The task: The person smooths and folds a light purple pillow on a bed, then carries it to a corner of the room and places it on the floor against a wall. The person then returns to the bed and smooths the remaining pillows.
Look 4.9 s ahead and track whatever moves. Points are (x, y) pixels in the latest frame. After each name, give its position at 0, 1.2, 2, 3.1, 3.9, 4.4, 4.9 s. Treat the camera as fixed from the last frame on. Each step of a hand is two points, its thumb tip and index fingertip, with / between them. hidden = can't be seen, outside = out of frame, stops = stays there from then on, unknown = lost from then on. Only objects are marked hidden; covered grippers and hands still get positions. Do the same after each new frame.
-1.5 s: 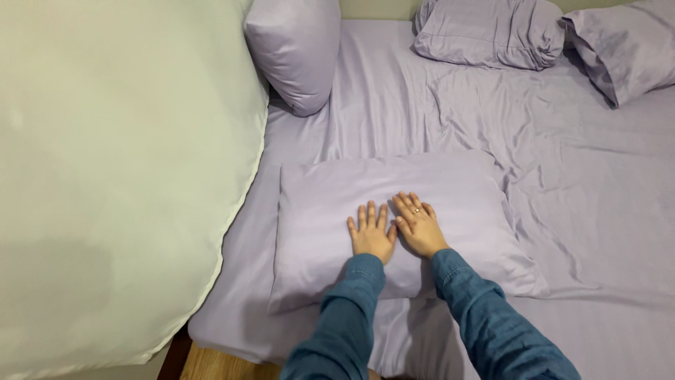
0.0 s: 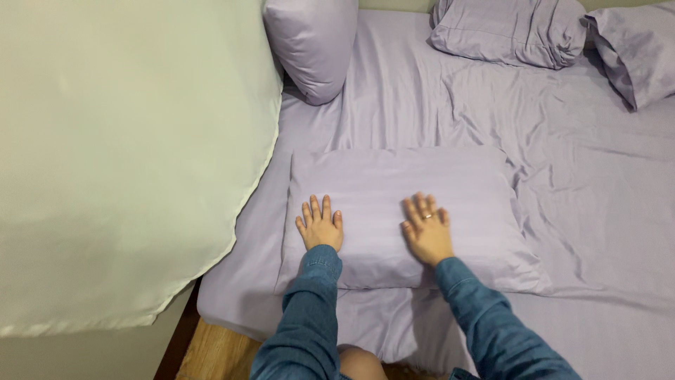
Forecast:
light purple pillow: (406, 217) (406, 217) (406, 206) (468, 192) (413, 200) (413, 192) (410, 198)
left hand: (338, 212)/(325, 196) (323, 213)/(309, 197) (295, 255)/(286, 263) (233, 168)/(248, 178) (263, 143)/(265, 143) (295, 204)/(275, 211) (293, 211)/(281, 227)
right hand: (405, 224)/(408, 199) (465, 220)/(473, 200) (543, 233)/(542, 246) (674, 193)/(673, 192) (548, 130)/(547, 134) (550, 188)/(559, 193) (528, 207)/(528, 222)

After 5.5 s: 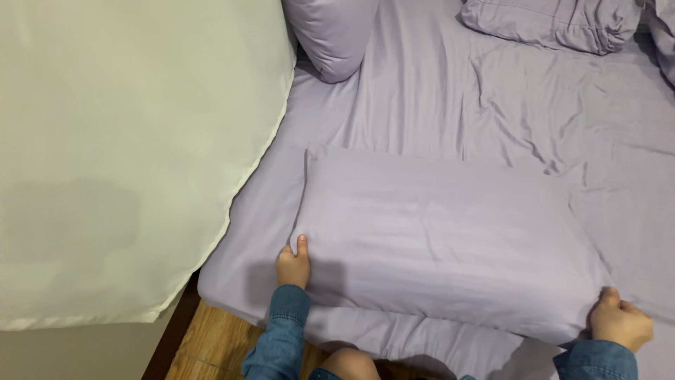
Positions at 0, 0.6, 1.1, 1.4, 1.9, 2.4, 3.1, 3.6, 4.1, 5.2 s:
light purple pillow: (443, 243) (408, 269) stops
left hand: (302, 236)/(294, 250) (349, 234)/(312, 219) (352, 254)/(310, 253) (350, 255)/(312, 257) (350, 257)/(310, 257) (382, 253)/(343, 246) (392, 278)/(350, 273) (428, 276)/(387, 265) (422, 291)/(383, 278) (450, 304)/(414, 279)
right hand: (607, 293)/(604, 307) (412, 243)/(402, 214) (332, 263)/(311, 248) (328, 226)/(309, 212) (325, 195)/(310, 179) (348, 245)/(328, 229) (352, 217)/(333, 194) (392, 264)/(371, 246) (392, 223)/(375, 197) (428, 236)/(409, 214)

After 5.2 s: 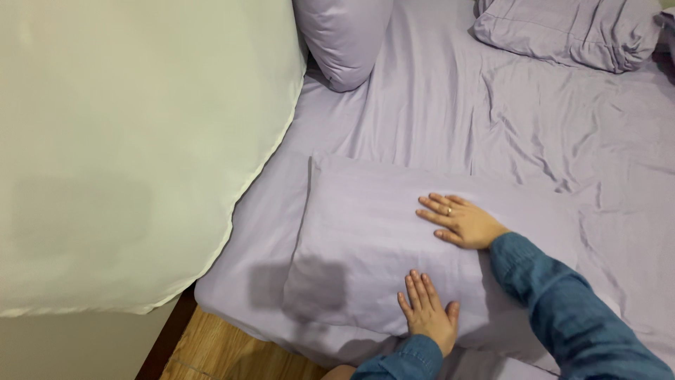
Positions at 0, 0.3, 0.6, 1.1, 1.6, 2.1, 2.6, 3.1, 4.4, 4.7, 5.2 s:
left hand: (455, 302)/(421, 276) (450, 315)/(418, 288) (486, 322)/(453, 284) (483, 342)/(488, 304) (478, 356)/(486, 320) (515, 365)/(531, 334) (498, 370)/(518, 342) outside/(549, 357) (433, 206)/(419, 185) (400, 199)/(389, 179) (400, 219)/(388, 193)
right hand: (437, 233)/(420, 211) (433, 221)/(419, 195) (454, 260)/(435, 236) (464, 262)/(446, 239) (461, 224)/(448, 200) (482, 292)/(463, 266) (481, 243)/(468, 216) (497, 261)/(487, 230) (439, 206)/(440, 188) (483, 210)/(487, 195) (495, 235)/(508, 210)

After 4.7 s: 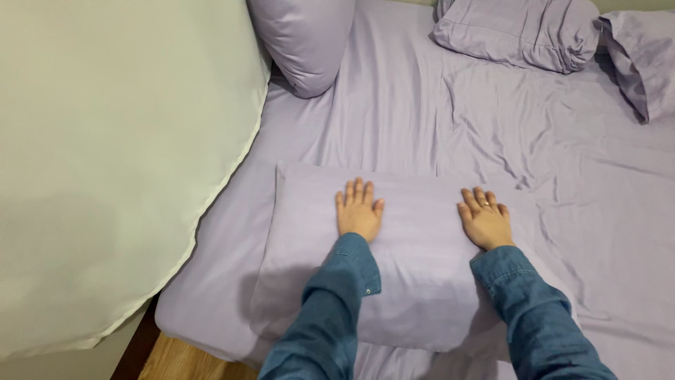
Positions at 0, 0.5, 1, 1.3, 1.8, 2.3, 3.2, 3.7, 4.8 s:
light purple pillow: (407, 258) (407, 258) (407, 258) (407, 258) (407, 258) (407, 258) (407, 258) (407, 258) (495, 258)
left hand: (381, 200)/(368, 182) (382, 221)/(367, 196) (412, 285)/(403, 254) (376, 283)/(366, 255) (405, 313)/(401, 280) (353, 295)/(343, 266) (377, 221)/(365, 197) (346, 210)/(332, 189) (296, 202)/(300, 217)
right hand: (461, 205)/(465, 190) (474, 228)/(485, 203) (420, 281)/(425, 253) (466, 284)/(479, 258) (409, 304)/(412, 276) (494, 311)/(517, 289) (418, 238)/(423, 214) (533, 236)/(546, 224) (618, 262)/(616, 274)

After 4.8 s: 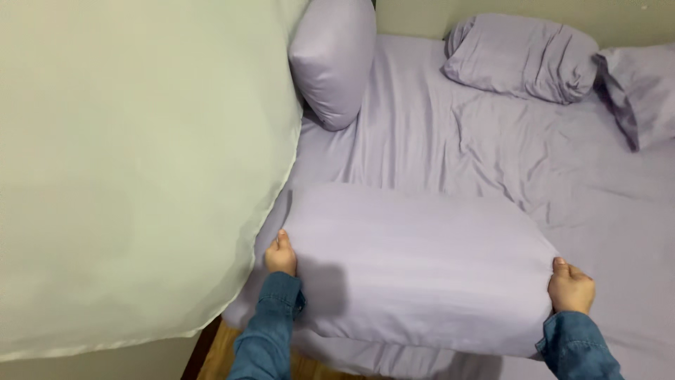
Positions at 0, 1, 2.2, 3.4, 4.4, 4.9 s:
light purple pillow: (420, 269) (474, 255) outside outside outside outside
left hand: (282, 229)/(288, 240) (298, 267)/(308, 273) outside outside outside outside
right hand: (558, 255)/(560, 265) (597, 186)/(597, 193) (374, 221)/(380, 219) outside outside outside

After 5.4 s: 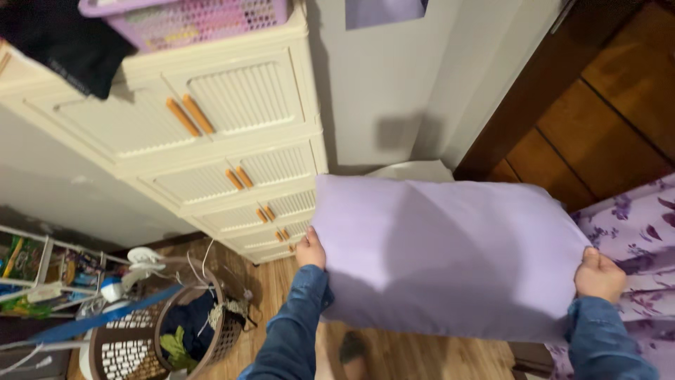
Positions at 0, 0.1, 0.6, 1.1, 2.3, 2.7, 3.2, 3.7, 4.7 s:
light purple pillow: (447, 256) (448, 250) (451, 214) (452, 200) (441, 185) stops
left hand: (310, 227)/(313, 234) (313, 223)/(317, 230) (325, 210)/(326, 218) (337, 210)/(338, 218) (347, 212)/(346, 220) (390, 194)/(377, 184) (421, 173)/(410, 163) (387, 187)/(373, 176) (442, 207)/(429, 193)
right hand: (589, 247)/(585, 258) (589, 240)/(587, 248) (573, 191)/(572, 203) (553, 167)/(558, 174) (521, 156)/(521, 165) (494, 164)/(500, 153) (423, 170)/(419, 157) (463, 164)/(463, 149) (453, 198)/(451, 180)

